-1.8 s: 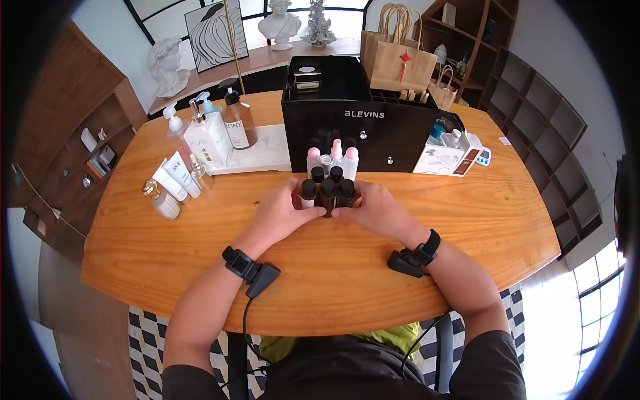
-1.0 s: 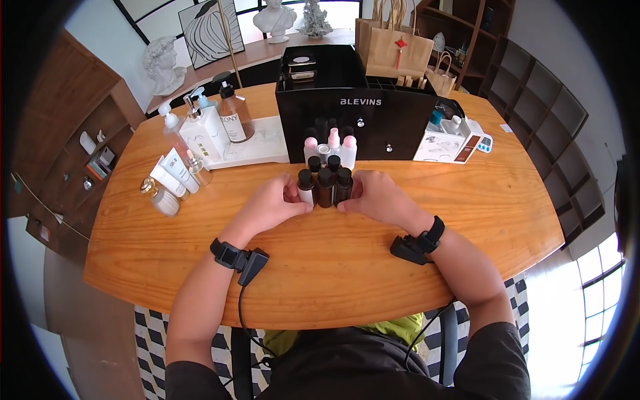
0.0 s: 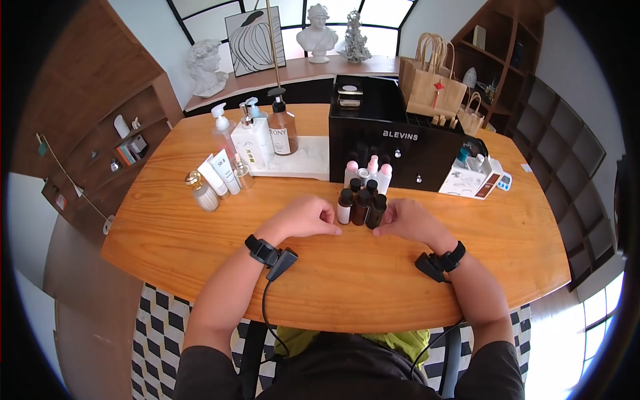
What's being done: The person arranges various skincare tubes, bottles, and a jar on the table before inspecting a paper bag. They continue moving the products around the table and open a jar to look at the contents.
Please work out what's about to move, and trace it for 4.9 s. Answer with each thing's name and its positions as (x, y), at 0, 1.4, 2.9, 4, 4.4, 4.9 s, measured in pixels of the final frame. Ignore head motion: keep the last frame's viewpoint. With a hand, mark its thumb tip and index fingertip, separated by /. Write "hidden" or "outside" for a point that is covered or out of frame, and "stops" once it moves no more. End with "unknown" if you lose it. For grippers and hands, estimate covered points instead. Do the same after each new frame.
left hand: (337, 230)/(324, 223) (322, 226)/(315, 221) stops
right hand: (377, 231)/(394, 223) (405, 208)/(405, 213) (397, 221)/(396, 226) (380, 235)/(371, 230) (383, 231)/(376, 233) (385, 229)/(384, 240)

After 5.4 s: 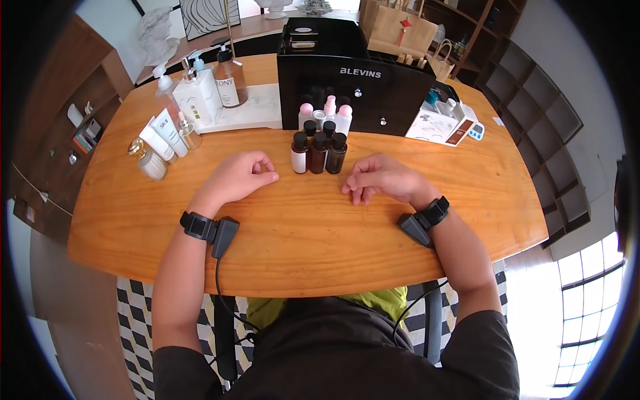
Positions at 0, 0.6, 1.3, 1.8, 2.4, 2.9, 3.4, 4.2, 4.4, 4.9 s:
small black-capped bottle with white label: (299, 153) (299, 153) (299, 153) (299, 153) (300, 154) (278, 127) (291, 121) stops
small dark bottle with black cap: (336, 154) (336, 154) (336, 154) (336, 154) (336, 154) (336, 154) (336, 154) (336, 154) (336, 155) (368, 124)
left hand: (275, 177)/(266, 174) (276, 177)/(267, 174) (275, 177)/(267, 174) (294, 157)/(288, 143) (305, 150)/(296, 138) (283, 117)/(268, 112) (294, 115)/(281, 105) (273, 148)/(268, 148) (276, 154)/(272, 155) (275, 157)/(272, 158)
right hand: (350, 180)/(350, 189) (350, 176)/(348, 185) (348, 177)/(345, 183) (349, 178)/(345, 185) (349, 179)/(345, 185) (349, 178)/(346, 184) (350, 177)/(347, 184) (353, 142)/(359, 135) (336, 149)/(341, 136) (369, 109)/(378, 104)

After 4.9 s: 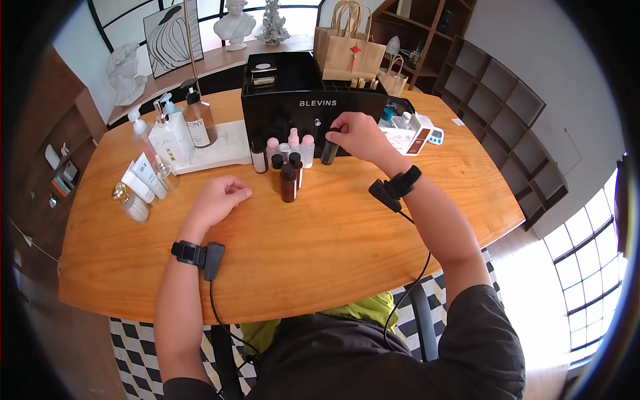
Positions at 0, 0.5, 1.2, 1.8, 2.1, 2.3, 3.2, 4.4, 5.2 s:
small amber bottle with black cap: (288, 184) (288, 184) (288, 184) (288, 184) (288, 184) (288, 184) (326, 160) (317, 158) (317, 158)
small yellowish bottle with black cap: (277, 171) (277, 171) (278, 169) (263, 162) (269, 160) stops
small amber bottle with black cap: (296, 168) (296, 168) (304, 164) (310, 162) (304, 158) stops
left hand: (248, 192)/(246, 192) (250, 192)/(246, 191) (277, 170)/(275, 156) (261, 155)/(253, 148) (272, 157)/(265, 147) (269, 161)/(262, 153) (266, 176)/(252, 167) (268, 178)/(251, 160) (236, 185)/(234, 186)
right hand: (329, 135)/(337, 130) (326, 146)/(333, 131) (291, 185)/(291, 169) (312, 155)/(312, 143) (305, 152)/(302, 140) (309, 151)/(304, 139) (327, 153)/(329, 143) (313, 187)/(319, 188) (333, 169)/(333, 176)

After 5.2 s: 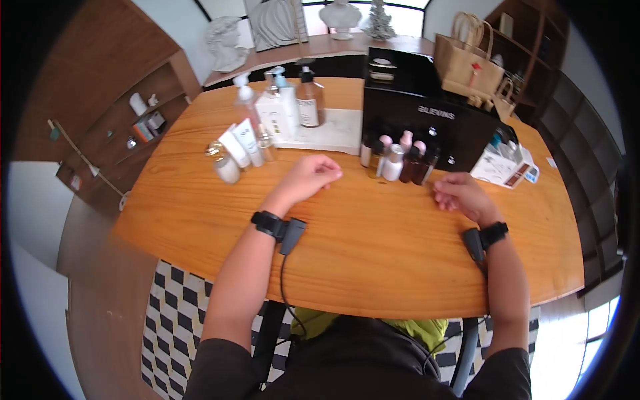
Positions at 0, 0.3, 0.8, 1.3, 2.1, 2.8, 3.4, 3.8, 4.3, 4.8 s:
white SK-II tube: (249, 142) (249, 142) (249, 142) (252, 143) (269, 146) (411, 205) (460, 164) (450, 156) stops
plain white tube: (235, 148) (235, 148) (235, 148) (242, 153) (257, 156) (397, 214) (388, 200) (384, 207) stops
left hand: (340, 173)/(337, 173) (326, 156)/(323, 156) (246, 111)/(235, 106) (245, 135)/(238, 138) (261, 140)/(251, 142) (408, 197)/(399, 192) (391, 205)/(393, 184) (387, 221)/(385, 205) (383, 229)/(381, 214) (382, 230)/(385, 213)
right hand: (438, 183)/(436, 190) (438, 182)/(436, 188) (437, 182)/(435, 187) (439, 185)/(435, 190) (438, 183)/(436, 191) (405, 221)/(413, 206) (456, 169)/(467, 173) (447, 159)/(454, 164) (447, 160)/(455, 153) (448, 159)/(456, 151)

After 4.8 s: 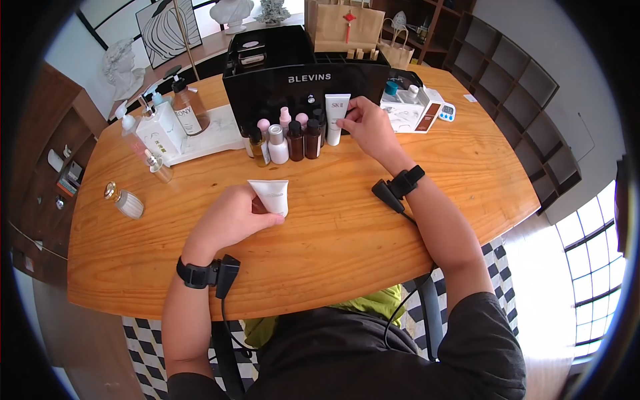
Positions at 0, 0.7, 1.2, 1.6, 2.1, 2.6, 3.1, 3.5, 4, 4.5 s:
plain white tube: (272, 197) (274, 194) (283, 192) (342, 146) (358, 117) stops
left hand: (278, 219)/(278, 200) (280, 220)/(278, 203) (293, 222)/(286, 207) stops
right hand: (339, 122)/(347, 111) (336, 132)/(349, 134) (294, 213)/(299, 189) (347, 165)/(349, 151) (357, 131)/(364, 123) (360, 129)/(368, 127) (360, 131)/(368, 127) (355, 135)/(367, 133) (340, 155)/(344, 156) (332, 160)/(332, 143)

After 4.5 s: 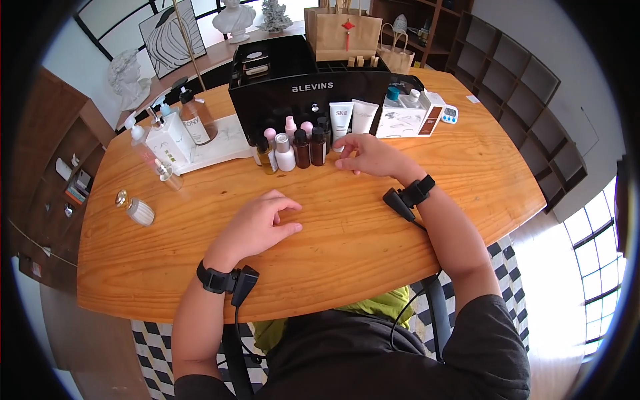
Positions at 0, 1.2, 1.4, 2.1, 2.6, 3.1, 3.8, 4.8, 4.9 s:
right hand: (338, 166)/(337, 150) (345, 164)/(348, 163) (342, 165)/(340, 158) (347, 167)/(349, 139) (348, 163)/(350, 146) (360, 143)/(371, 155) (363, 142)/(372, 146) (356, 143)/(369, 146) (356, 144)/(369, 147)

